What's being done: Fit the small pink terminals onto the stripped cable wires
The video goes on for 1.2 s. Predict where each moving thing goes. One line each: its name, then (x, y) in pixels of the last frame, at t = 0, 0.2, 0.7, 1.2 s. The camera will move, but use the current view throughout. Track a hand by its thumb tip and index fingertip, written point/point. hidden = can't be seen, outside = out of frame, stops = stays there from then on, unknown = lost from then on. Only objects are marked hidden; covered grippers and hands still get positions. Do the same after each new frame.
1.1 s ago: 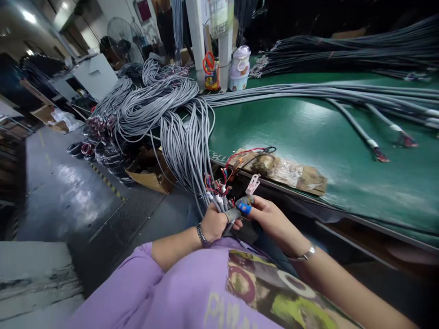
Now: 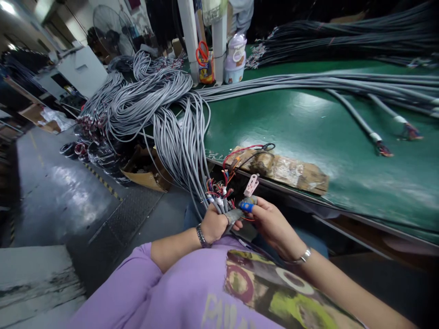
left hand: (244, 210)/(239, 215) (241, 208)/(234, 212) (248, 200)/(239, 204) (248, 202)/(241, 208)
right hand: (241, 205)/(249, 210) (258, 191)/(258, 197) (264, 178)/(246, 191) (266, 176)/(245, 187)

